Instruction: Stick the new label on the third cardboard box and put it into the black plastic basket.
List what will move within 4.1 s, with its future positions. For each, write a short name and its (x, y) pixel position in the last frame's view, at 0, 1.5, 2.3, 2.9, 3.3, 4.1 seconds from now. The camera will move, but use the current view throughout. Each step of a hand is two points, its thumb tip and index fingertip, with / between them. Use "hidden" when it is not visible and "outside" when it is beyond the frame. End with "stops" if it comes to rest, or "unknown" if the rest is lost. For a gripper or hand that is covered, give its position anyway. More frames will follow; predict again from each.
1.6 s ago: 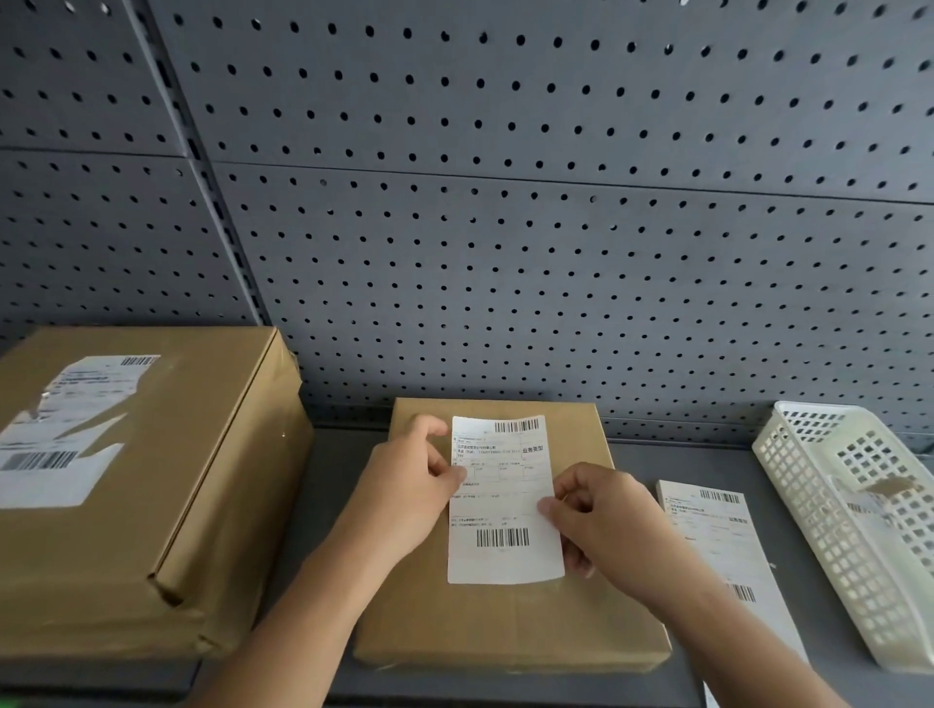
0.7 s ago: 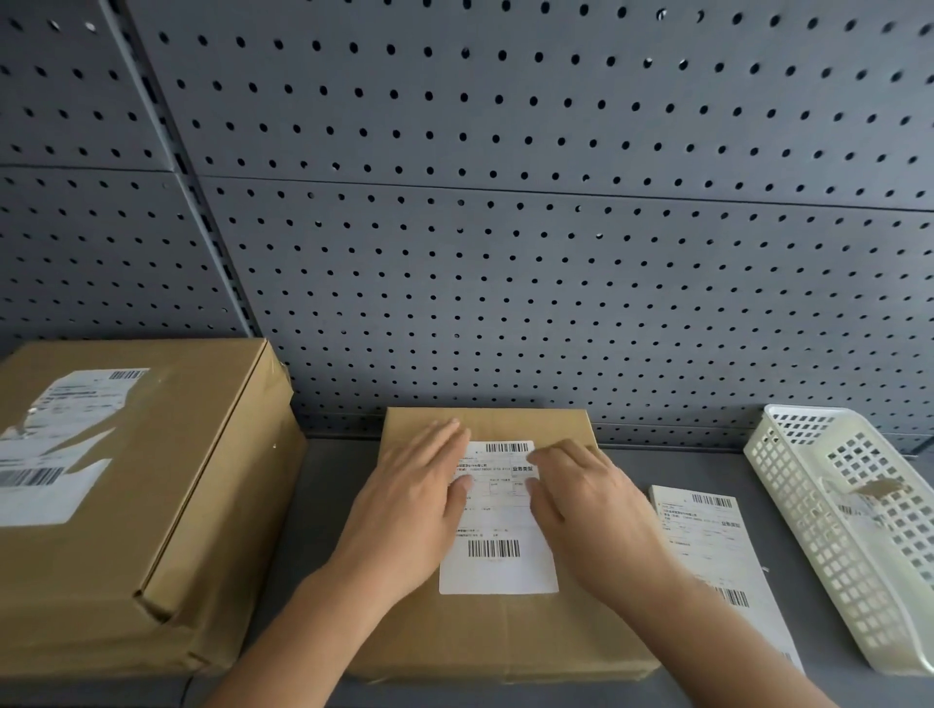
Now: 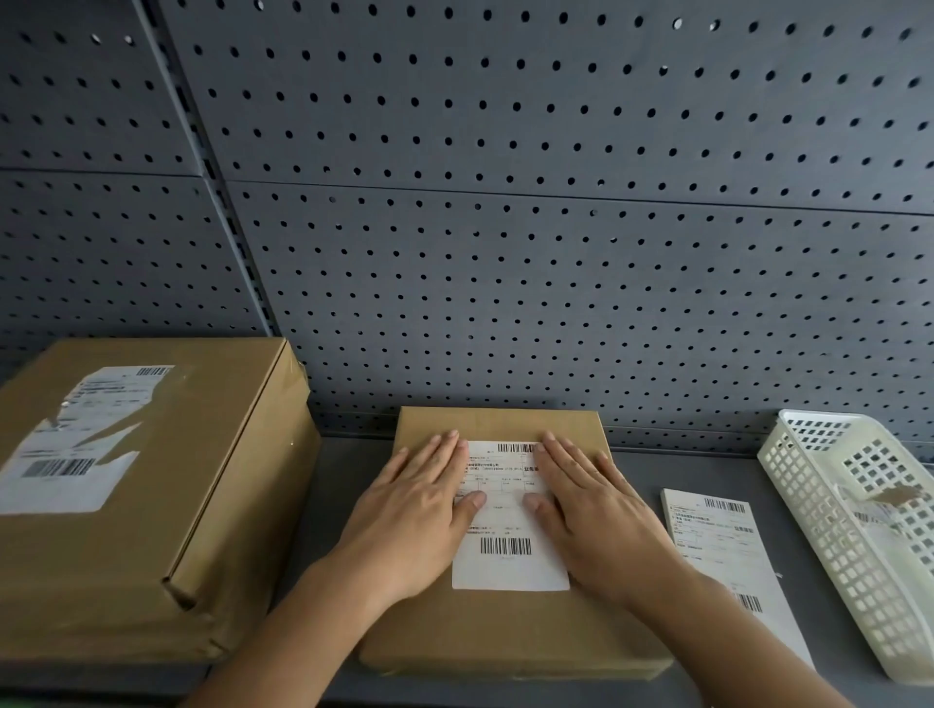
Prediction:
new white shipping label: (508, 515) (507, 517) (511, 519) (655, 622) outside hidden
cardboard box with new label: (509, 542) (509, 542) (515, 543) (657, 655) outside hidden
left hand: (483, 487)/(464, 424) (457, 614)/(430, 561) (467, 613)/(419, 553) outside/(500, 601) outside unknown
right hand: (534, 493)/(537, 433) (578, 623)/(585, 560) (587, 602)/(621, 516) outside/(831, 648) outside unknown

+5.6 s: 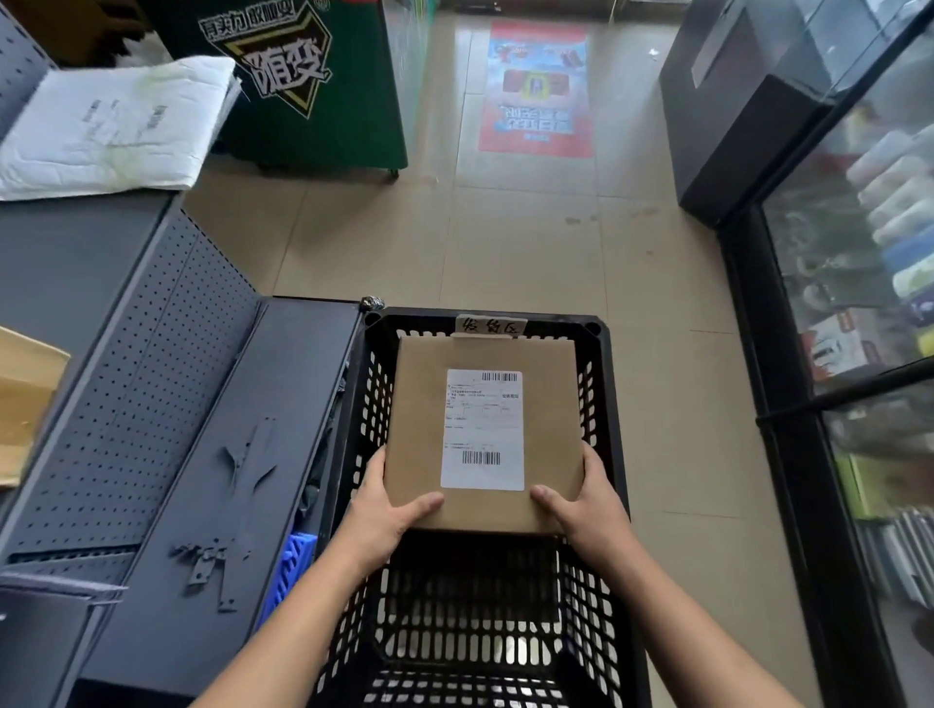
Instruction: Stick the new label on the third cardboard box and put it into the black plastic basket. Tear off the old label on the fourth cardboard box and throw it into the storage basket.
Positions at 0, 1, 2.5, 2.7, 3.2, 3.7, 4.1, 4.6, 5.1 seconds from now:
new white shipping label: (483, 429) (415, 631) hidden hidden hidden hidden hidden hidden hidden
cardboard box with new label: (485, 434) (416, 680) hidden hidden hidden hidden hidden hidden hidden
left hand: (444, 498)/(399, 443) outside unknown
right hand: (538, 492)/(566, 443) (188, 327)/(235, 248) unknown

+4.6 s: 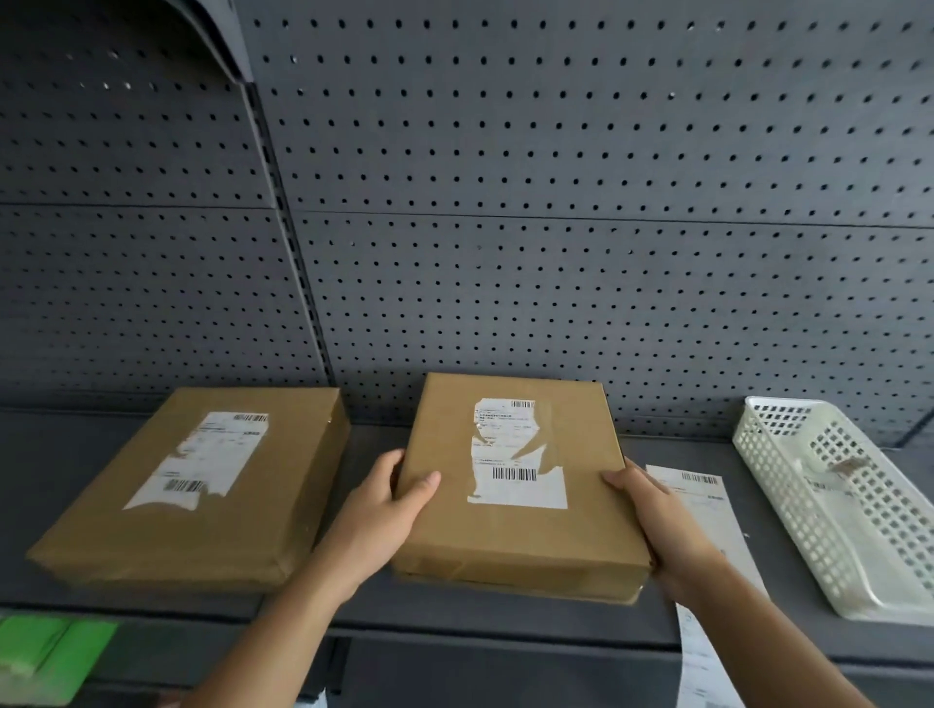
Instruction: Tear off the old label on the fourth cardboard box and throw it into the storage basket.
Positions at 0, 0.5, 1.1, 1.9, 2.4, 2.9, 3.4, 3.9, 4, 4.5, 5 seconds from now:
torn label scrap: hidden hidden hidden hidden hidden hidden hidden hidden hidden (493, 428) (526, 441)
left hand: (435, 465)/(420, 447) (435, 490)/(419, 485) (438, 456)/(432, 418) (449, 445)/(460, 431) stops
right hand: (608, 473)/(590, 461) (597, 488)/(577, 468) (601, 462)/(600, 431) (495, 415)/(480, 418) (494, 413)/(483, 416) (493, 417)/(481, 418) (494, 421)/(480, 420) (483, 420)/(485, 419) (488, 420)/(489, 421) (492, 423)/(488, 424) (545, 425)/(537, 434)

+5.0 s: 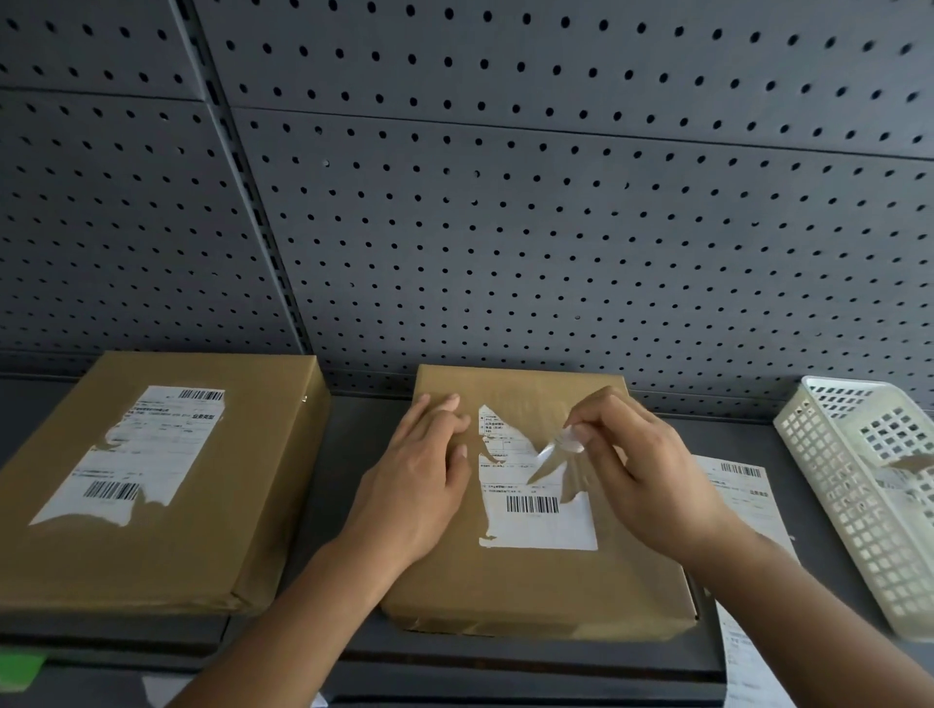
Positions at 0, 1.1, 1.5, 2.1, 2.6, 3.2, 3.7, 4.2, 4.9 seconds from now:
torn label scrap: (560, 444) (567, 420) (536, 401) (517, 400) (518, 403) (521, 408) (528, 398) (708, 412) (886, 472)
right hand: (586, 425)/(575, 435) (567, 426)/(559, 428) (525, 401)/(512, 412) (502, 400)/(485, 405) (500, 402)/(484, 407) (503, 404)/(489, 412) (510, 399)/(494, 396) (709, 414)/(705, 407) outside/(913, 485)

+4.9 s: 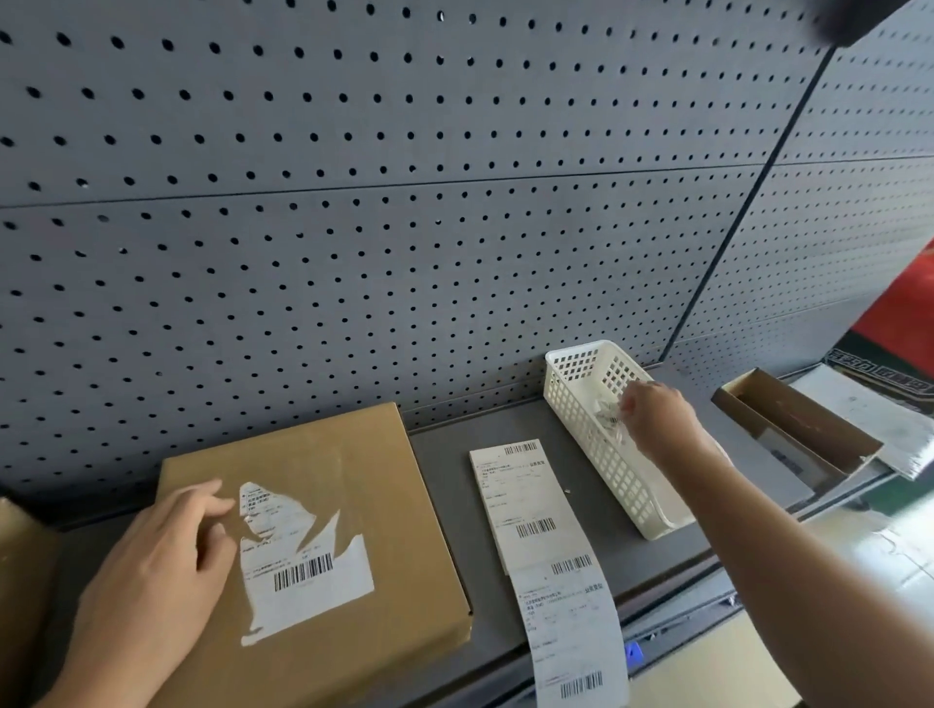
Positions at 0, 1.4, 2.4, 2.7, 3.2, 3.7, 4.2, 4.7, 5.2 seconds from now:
right hand: (641, 408)/(630, 415) (279, 467)/(261, 479) (270, 477)/(250, 489) (266, 475)/(247, 485) (265, 473)/(240, 470) (245, 475)/(246, 478) (249, 479)/(255, 481) (262, 486)/(246, 466) (295, 500)/(280, 505)

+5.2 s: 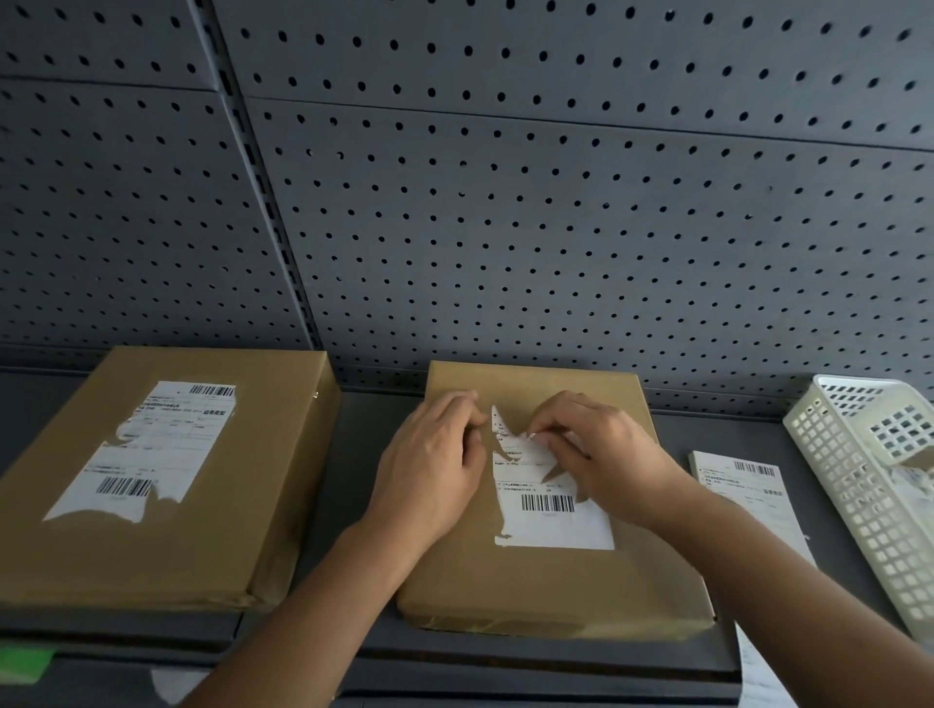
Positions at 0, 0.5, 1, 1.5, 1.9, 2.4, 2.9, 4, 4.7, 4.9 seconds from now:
small torn label strip: (531, 435) (638, 408) (702, 413) (928, 422) (896, 483) (894, 482) hidden hidden hidden hidden
right hand: (546, 435)/(534, 436) (643, 386)/(637, 393) (691, 440)/(689, 383) (933, 414)/outside outside/(918, 499) outside/(918, 494) (758, 397)/(733, 392) (516, 397)/(497, 408) (516, 408)/(496, 415) (511, 402)/(492, 408)

